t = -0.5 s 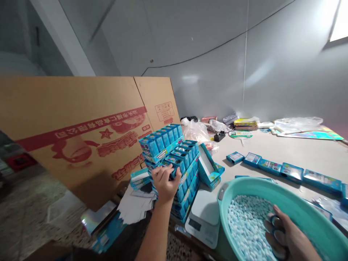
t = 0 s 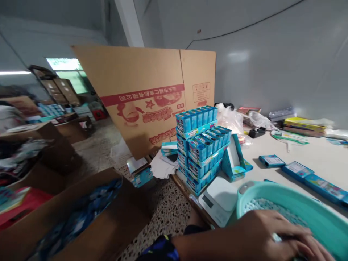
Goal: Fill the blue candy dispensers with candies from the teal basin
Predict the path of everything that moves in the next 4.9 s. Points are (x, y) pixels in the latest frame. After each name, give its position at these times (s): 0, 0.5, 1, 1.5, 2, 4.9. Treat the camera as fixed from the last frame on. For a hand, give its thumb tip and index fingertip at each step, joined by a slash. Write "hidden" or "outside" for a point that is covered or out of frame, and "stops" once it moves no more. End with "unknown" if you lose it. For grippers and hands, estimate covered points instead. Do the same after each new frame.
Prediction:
bunch of round blue caps: (304, 250) (303, 258) (306, 258) (301, 252) (295, 244) hidden
left hand: outside/(324, 231) (215, 144)/(216, 144) (215, 146)/(212, 137) (232, 162)/(230, 153) outside/(298, 250) (224, 149)/(220, 148)

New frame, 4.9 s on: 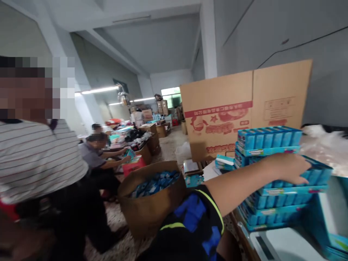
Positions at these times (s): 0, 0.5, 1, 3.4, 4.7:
empty blue cardboard display tray: (225, 162) (225, 162) (225, 162) hidden (228, 154)
left hand: (310, 184)/(302, 179) (316, 195)/(298, 196) outside (347, 152)/(333, 154) (226, 158)/(225, 159)

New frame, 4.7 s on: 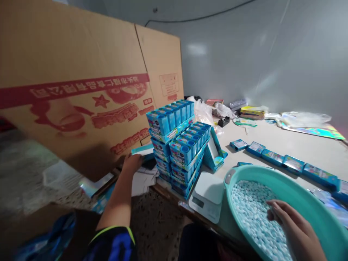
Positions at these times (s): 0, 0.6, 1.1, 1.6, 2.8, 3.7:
empty blue cardboard display tray: (144, 152) (142, 141) (135, 128) (184, 113) (192, 123) (253, 139)
blue candy dispenser: outside outside outside outside outside (329, 196)
left hand: (143, 157)/(143, 159) (137, 150)/(127, 147) (130, 142)/(124, 135) (180, 141)/(184, 119) (204, 131)/(200, 122) (331, 197)/(319, 185)
right hand: (273, 204)/(268, 205) (267, 203)/(267, 207) (264, 205)/(262, 205) (266, 201)/(259, 206) (291, 249)/(277, 235) (292, 235)/(291, 232)

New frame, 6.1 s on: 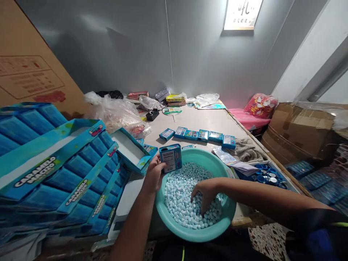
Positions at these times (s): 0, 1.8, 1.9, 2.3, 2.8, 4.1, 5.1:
blue candy dispenser: (171, 158) (176, 170) (176, 167) (177, 178) (189, 178) (191, 179) (188, 178)
handful of pale blue candies: hidden hidden (184, 191) (194, 175) (199, 163) (195, 169) (193, 169)
left hand: (168, 165)/(168, 157) (183, 175)/(179, 155) (186, 178)/(177, 152) (186, 208)/(177, 161) (199, 194)/(188, 166) (203, 192)/(193, 162) (198, 190)/(191, 167)
right hand: (204, 220)/(191, 202) (182, 210)/(179, 202) (181, 199)/(180, 194) (187, 173)/(184, 169) (196, 150)/(197, 156) (194, 157)/(192, 165) (196, 158)/(196, 170)

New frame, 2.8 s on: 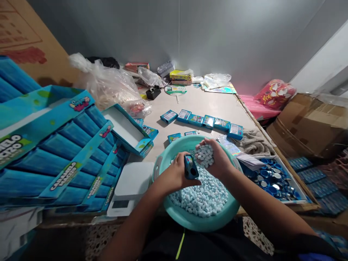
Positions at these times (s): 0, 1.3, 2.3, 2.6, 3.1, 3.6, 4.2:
blue candy dispenser: (190, 167) (192, 168) (189, 166) (191, 171) (188, 162) (183, 159) (180, 159)
handful of pale blue candies: (204, 154) (200, 161) (198, 161) (197, 165) (190, 161) hidden hidden
left hand: (200, 185)/(190, 155) (204, 183)/(196, 151) (199, 180)/(193, 156) (201, 187)/(200, 157) (198, 177)/(187, 149) (192, 170)/(182, 143) (193, 173)/(183, 145)
right hand: (203, 140)/(202, 146) (200, 148)/(197, 156) (202, 149)/(201, 163) (203, 152)/(200, 164) (192, 151)/(189, 150) (189, 160)/(186, 166) (190, 165)/(182, 165)

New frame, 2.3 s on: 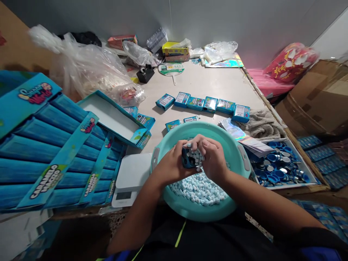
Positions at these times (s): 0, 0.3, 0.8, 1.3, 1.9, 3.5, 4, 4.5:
blue candy dispenser: (188, 157) (191, 162) (187, 153) (181, 150) (178, 150) (176, 151) (171, 152) (175, 150)
handful of pale blue candies: (196, 155) (196, 160) (189, 153) hidden hidden hidden hidden hidden
left hand: (199, 172)/(192, 146) (202, 178)/(200, 147) (198, 169)/(185, 139) (192, 161)/(179, 132) (193, 164)/(180, 135) (190, 168)/(179, 143) (180, 148)/(168, 142) (182, 147)/(169, 138)
right hand: (202, 141)/(201, 156) (202, 144)/(199, 158) (190, 142)/(187, 140) (187, 152)/(184, 159) (188, 158)/(180, 158) unknown

